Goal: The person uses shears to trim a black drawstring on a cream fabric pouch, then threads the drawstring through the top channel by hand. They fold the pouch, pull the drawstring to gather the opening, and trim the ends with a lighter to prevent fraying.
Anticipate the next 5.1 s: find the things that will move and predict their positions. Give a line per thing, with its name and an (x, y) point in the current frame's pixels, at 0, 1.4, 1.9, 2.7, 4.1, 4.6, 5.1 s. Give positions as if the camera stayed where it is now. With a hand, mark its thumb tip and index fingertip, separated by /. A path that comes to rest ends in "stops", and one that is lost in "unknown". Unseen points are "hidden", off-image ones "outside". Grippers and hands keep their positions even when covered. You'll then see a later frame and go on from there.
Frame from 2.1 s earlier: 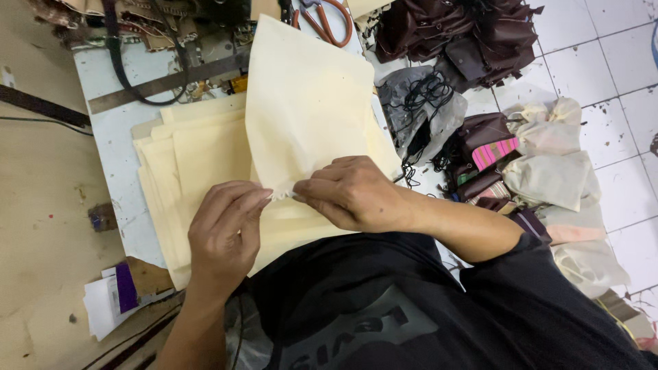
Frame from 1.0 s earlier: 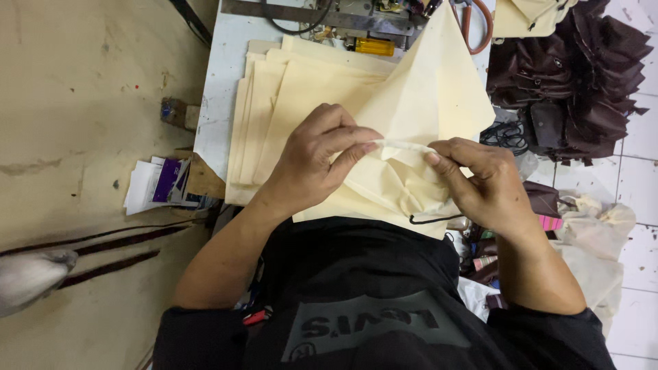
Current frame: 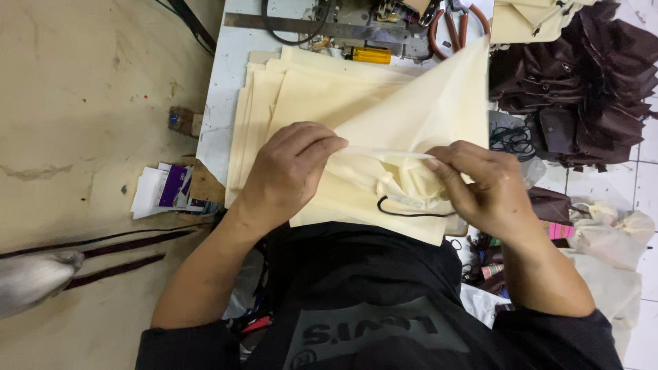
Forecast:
cream fabric pouch: (416, 128) (425, 133) (424, 127) (439, 136) (427, 123) (425, 114) (431, 131)
black drawstring: (403, 214) (376, 194) (400, 197) (385, 193) (400, 187) stops
left hand: (331, 148)/(342, 147) (373, 155)/(377, 153) (386, 155)/(391, 148) (375, 151)/(386, 144) (362, 147)/(381, 139) (359, 132)/(370, 134) (374, 142)/(381, 130)
right hand: (429, 164)/(422, 163) (428, 169)/(424, 166) (425, 177)/(431, 156) (438, 155)/(427, 154) (441, 144)/(437, 142) (437, 151)/(443, 149) (431, 139)/(427, 137)

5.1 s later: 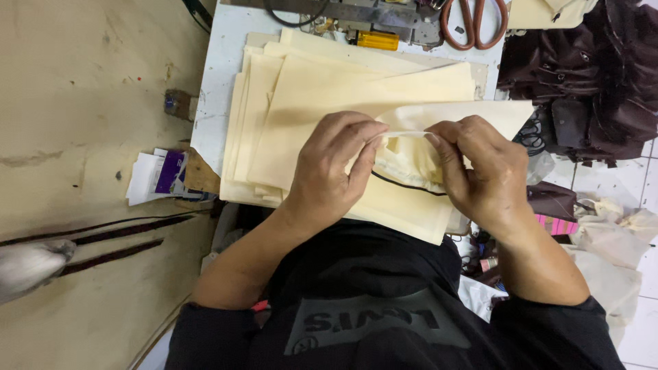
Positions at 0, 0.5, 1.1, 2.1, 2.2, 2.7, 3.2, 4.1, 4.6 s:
cream fabric pouch: (437, 128) (456, 121) (448, 131) (454, 121) (454, 121) (464, 119) (457, 121) (442, 87) (429, 90)
black drawstring: (403, 185) (393, 178) (394, 186) hidden hidden hidden (404, 166) (411, 178) (416, 185)
left hand: (376, 138)/(384, 126) (400, 141)/(402, 140) (401, 155)/(405, 148) (409, 158)/(409, 152) (404, 160)/(405, 153) (413, 154)/(417, 154) (402, 169)/(411, 160) (418, 167)/(431, 156) (400, 162)/(415, 145)
right hand: (437, 136)/(432, 133) (420, 146)/(420, 140) (438, 148)/(436, 152) (427, 156)/(437, 160) (431, 156)/(432, 154) (414, 166)/(420, 157) (433, 155)/(430, 164) (415, 165)/(424, 164) (419, 160)/(428, 132)

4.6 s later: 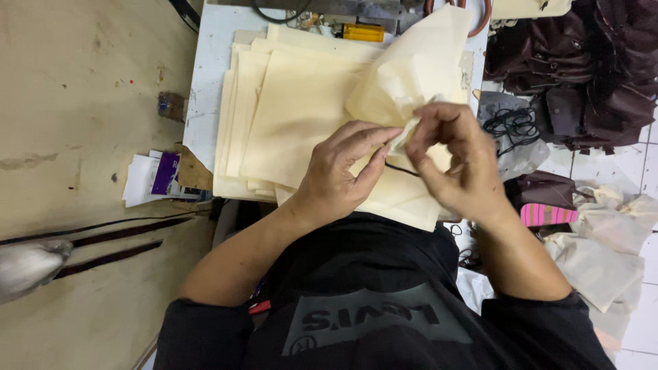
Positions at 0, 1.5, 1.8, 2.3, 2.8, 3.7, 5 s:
cream fabric pouch: (411, 74) (359, 68) (332, 78) (314, 155) (302, 122) (258, 157) (280, 85)
black drawstring: (403, 170) (408, 166) (411, 159) (393, 124) (408, 133) (389, 125) (389, 142)
left hand: (387, 147)/(400, 129) (370, 138)/(372, 130) (369, 149)/(381, 133) (339, 143)/(290, 137) (263, 114)/(257, 130) (412, 161)/(388, 126) (295, 146)/(298, 123)
right hand: (406, 145)/(413, 116) (403, 146)/(407, 129) (406, 144)/(401, 138) (407, 140)/(415, 141) (439, 141)/(428, 144) (419, 147)/(420, 150) (397, 108)/(393, 99)

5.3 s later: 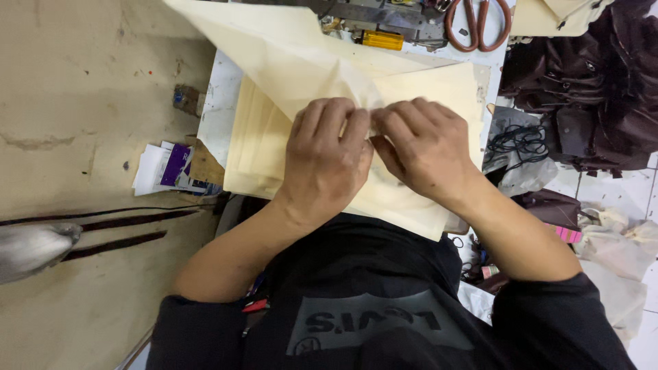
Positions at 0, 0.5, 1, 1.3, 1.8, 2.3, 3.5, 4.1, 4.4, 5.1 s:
cream fabric pouch: (298, 67) (352, 65) (349, 70) (345, 70) (335, 69) (289, 62) (332, 74) (333, 77) (319, 78) (317, 78)
black drawstring: (405, 147) (407, 140) (393, 167) (399, 150) (390, 154) (401, 120) (416, 107) (410, 118) (403, 117) (421, 87)
left hand: (354, 134)/(359, 126) (306, 112)/(305, 124) (322, 122)/(322, 109) (285, 125)/(286, 93) (284, 108)/(295, 75) (204, 66)/(211, 55) (246, 120)/(260, 79) (296, 90)/(303, 82) (247, 59)/(262, 38) (246, 114)/(263, 75)
right hand: (374, 133)/(379, 123) (430, 109)/(434, 96) (427, 123)/(425, 107) (434, 116)/(430, 98) (420, 117)/(414, 94) (431, 143)/(424, 148) (446, 92)/(429, 63) (382, 129)/(399, 87) (370, 130)/(372, 135) (405, 97)/(409, 59)

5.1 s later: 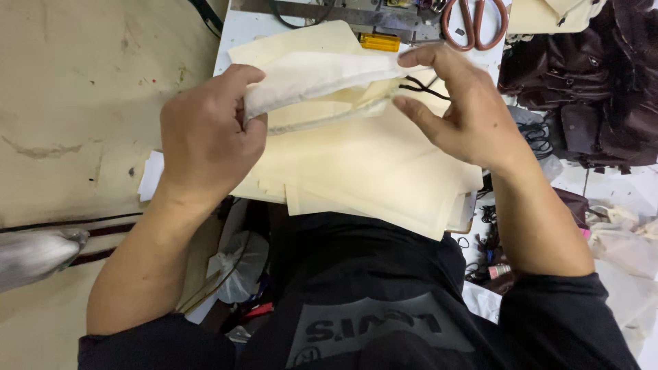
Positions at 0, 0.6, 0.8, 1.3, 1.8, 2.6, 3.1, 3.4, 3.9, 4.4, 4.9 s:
cream fabric pouch: (314, 80) (311, 95) (310, 93) (309, 98) (305, 85) (298, 72) (333, 78) (334, 82) (334, 82) (336, 90) (336, 89)
black drawstring: (416, 86) (412, 124) (416, 118) (422, 138) (411, 114) (406, 102) (409, 112) (403, 112) (388, 118) (385, 124) (385, 123)
red-handled shears: (474, 17) (474, 17) (474, 17) (474, 17) (474, 17) outside (449, 186) (431, 199) (410, 196) (411, 191) (409, 190)
left hand: (245, 118)/(260, 79) (255, 148)/(262, 97) (258, 146)/(264, 109) (411, 148)/(413, 144) (406, 119)/(395, 127) (392, 103)/(393, 112) (395, 113)/(394, 119) (388, 112)/(388, 119) (373, 120)/(375, 127) (381, 134)/(382, 141) (382, 132)/(379, 143)
right hand: (401, 97)/(403, 60) (429, 122)/(432, 119) (440, 117)/(439, 111) (430, 144)/(437, 130) (456, 73)/(464, 62) (487, 20)/(495, 6) (468, 214)/(409, 200) (450, 220)/(401, 206) (427, 217)/(387, 202) (421, 219)/(388, 198) (414, 218)/(388, 199)

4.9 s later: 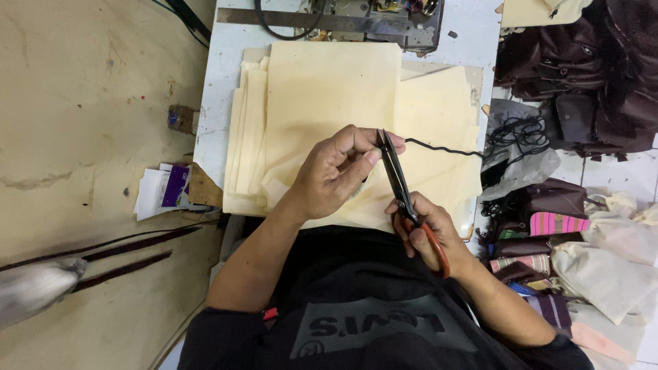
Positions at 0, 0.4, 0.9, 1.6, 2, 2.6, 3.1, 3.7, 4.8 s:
cream fabric pouch: (329, 111) (303, 109) (260, 124) (265, 130) (257, 133) (251, 130) (258, 130) (262, 137) (267, 133)
black drawstring: (380, 144) (350, 154) (329, 146) (354, 147) (345, 142) (338, 136) (344, 145) (350, 159) (355, 162)
red-handled shears: (408, 211) (431, 184) (384, 112) stops
yellow lighter: (371, 49) (371, 49) (371, 49) (371, 49) (371, 49) (390, 86) (411, 129) (394, 153) (385, 154)
left hand: (379, 153)/(376, 164) (343, 157)/(345, 165) (330, 147)/(331, 153) (347, 152)/(353, 156) (341, 151)/(338, 160) (335, 143)/(332, 156) (336, 150)/(337, 161) (345, 166)/(342, 174) (347, 170)/(348, 178)
right hand: (415, 234)/(388, 213) (433, 209)/(421, 186) (398, 121)/(388, 109) (362, 141)/(365, 142) (373, 56)/(371, 35) (369, 48)/(377, 38) (410, 128)/(398, 108) (392, 135)/(382, 166) (383, 141)/(391, 169)

